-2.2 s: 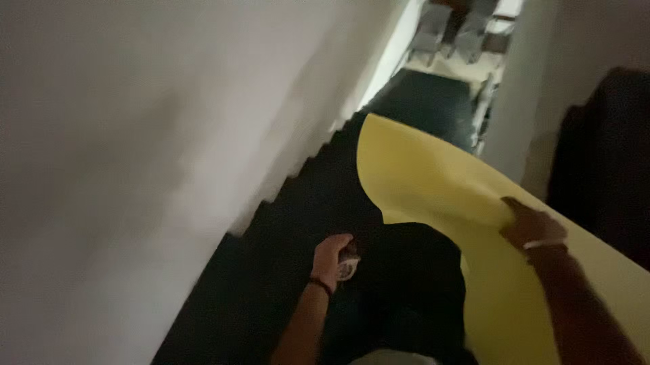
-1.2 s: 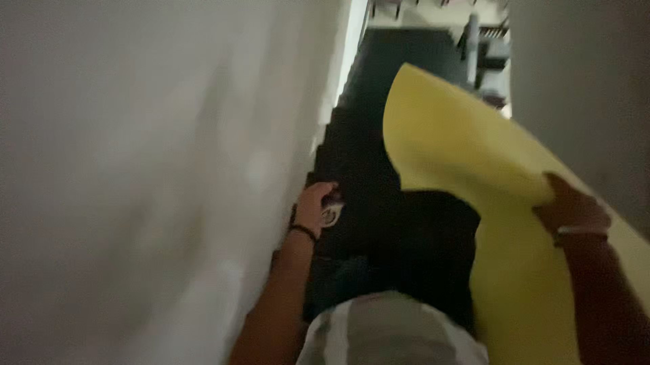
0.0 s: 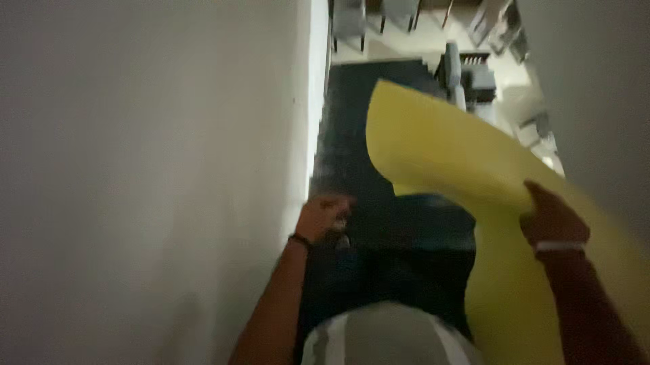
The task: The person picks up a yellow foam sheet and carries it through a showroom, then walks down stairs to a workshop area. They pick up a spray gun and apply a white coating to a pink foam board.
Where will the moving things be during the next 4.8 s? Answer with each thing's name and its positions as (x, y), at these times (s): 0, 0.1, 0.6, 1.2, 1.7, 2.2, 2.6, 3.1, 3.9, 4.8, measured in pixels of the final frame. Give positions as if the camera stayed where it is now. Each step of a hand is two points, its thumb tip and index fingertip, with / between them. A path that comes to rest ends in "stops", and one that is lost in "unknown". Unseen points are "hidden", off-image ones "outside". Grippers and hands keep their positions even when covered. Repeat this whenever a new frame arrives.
yellow foam sheet: (498, 208) (482, 183) (436, 111) (417, 69) (412, 45) (412, 33) (413, 25) (416, 24) (433, 17) (476, 26)
tape measure with black strap: (339, 222) (337, 188) (345, 111) (347, 61) (353, 41) (359, 30) (367, 18) (379, 9) outside (476, 8)
left hand: (347, 202)/(351, 201) (341, 172)/(345, 174) (347, 99)/(349, 102) (350, 59)/(350, 54) (355, 32)/(355, 36) (360, 22)/(361, 22) (368, 11)/(369, 12) (380, 3)/(382, 4) outside (481, 9)/(479, 12)
right hand: (522, 214)/(528, 179) (500, 188)/(508, 157) (445, 112)/(450, 94) (427, 70)/(431, 58) (418, 45)/(422, 36) (416, 30)/(418, 25) (417, 24)/(420, 19) (419, 25)/(423, 21) (436, 17)/(440, 19) (470, 27)/(471, 31)

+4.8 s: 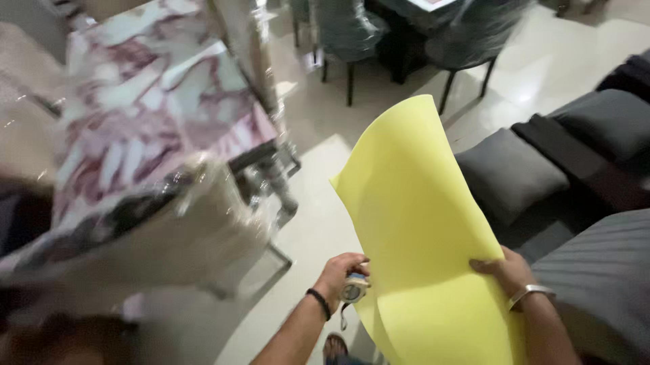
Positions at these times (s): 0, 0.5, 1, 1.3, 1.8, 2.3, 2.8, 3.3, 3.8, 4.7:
yellow foam sheet: (427, 248) (472, 152) (550, 88) (602, 44) outside outside outside outside outside outside
tape measure with black strap: (353, 289) (383, 144) (449, 68) (507, 27) outside outside outside outside outside hidden
left hand: (358, 256)/(366, 262) (393, 127)/(400, 131) (463, 57)/(468, 63) (523, 14)/(525, 23) outside outside outside outside outside outside
right hand: (476, 265)/(477, 256) (508, 158)/(519, 158) (578, 85)/(599, 92) (639, 30)/outside outside outside outside outside outside outside

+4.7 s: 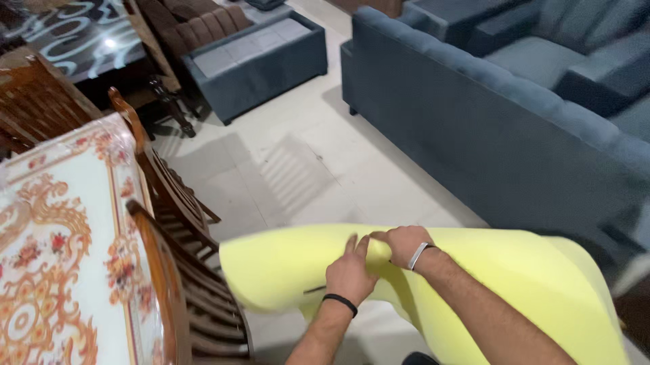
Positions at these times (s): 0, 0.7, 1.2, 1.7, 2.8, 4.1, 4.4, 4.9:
yellow foam sheet: (427, 279) (311, 79) (292, 35) outside outside outside outside outside
tape measure with black strap: hidden hidden (273, 47) (284, 9) outside outside outside outside
left hand: (371, 277)/(365, 241) (271, 89)/(268, 81) (275, 38)/(275, 39) (282, 4)/(285, 3) outside outside outside outside
right hand: (395, 258)/(371, 236) (295, 87)/(288, 77) (304, 29)/(312, 28) outside outside outside outside outside

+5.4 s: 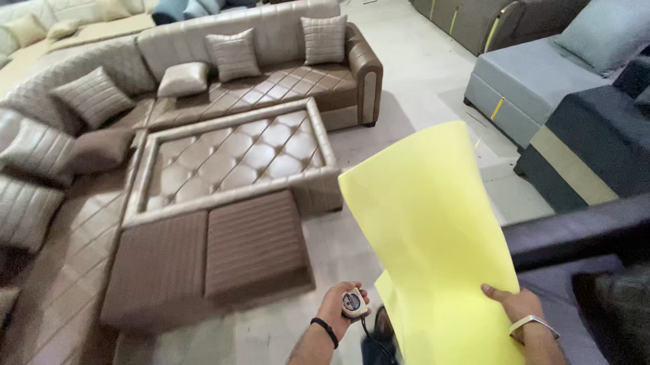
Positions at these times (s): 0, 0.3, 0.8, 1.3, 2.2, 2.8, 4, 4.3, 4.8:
yellow foam sheet: (442, 264) (438, 173) (448, 86) (453, 42) outside outside outside outside outside
tape measure with black strap: (352, 302) (365, 191) (380, 96) (405, 39) outside outside outside outside outside
left hand: (350, 285)/(357, 285) (362, 178)/(369, 182) (380, 88)/(384, 91) (404, 33)/(406, 37) outside outside outside outside outside
right hand: (481, 287)/(492, 296) (465, 180)/(472, 187) (464, 91)/(476, 98) (467, 42)/(475, 49) outside outside outside outside outside

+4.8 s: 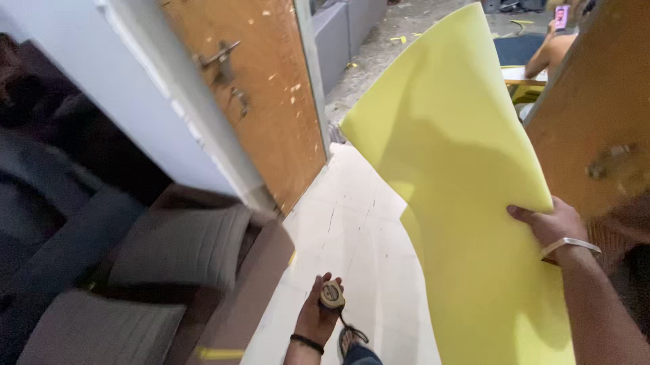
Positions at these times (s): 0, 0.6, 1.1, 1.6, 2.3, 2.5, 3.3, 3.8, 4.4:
yellow foam sheet: (472, 203) (460, 85) (450, 34) (442, 27) (451, 8) outside outside outside outside
tape measure with black strap: (331, 295) (364, 109) (379, 46) (385, 25) (404, 2) outside outside outside outside
left hand: (318, 279)/(330, 275) (358, 101)/(369, 102) (375, 40)/(379, 39) (384, 22)/(387, 21) outside outside outside outside outside
right hand: (511, 209)/(522, 202) (487, 85)/(496, 89) (469, 26)/(478, 31) (455, 25)/(461, 29) (459, 6)/(463, 10) outside outside outside outside

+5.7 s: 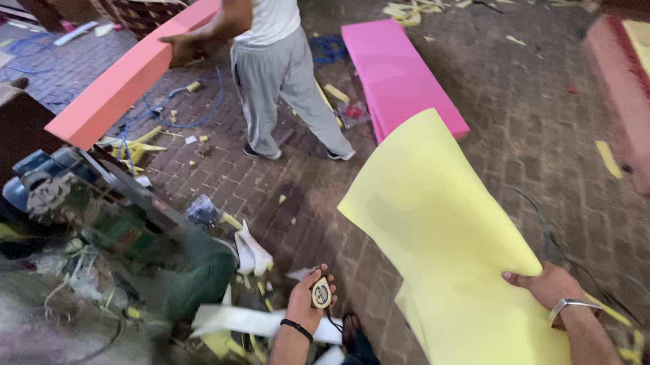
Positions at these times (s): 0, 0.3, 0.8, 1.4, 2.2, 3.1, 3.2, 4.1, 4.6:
yellow foam sheet: (462, 259) (402, 166) (341, 69) outside outside outside outside outside outside
tape measure with black strap: (321, 293) (298, 207) (275, 113) (222, 47) (169, 16) outside outside outside outside
left hand: (317, 273)/(324, 270) (293, 193)/(298, 192) (269, 105)/(272, 104) (215, 41)/(220, 41) (164, 12)/(167, 12) outside outside outside outside
right hand: (502, 274)/(524, 273) (429, 167)/(443, 167) (360, 63)/(368, 61) outside outside outside outside outside outside

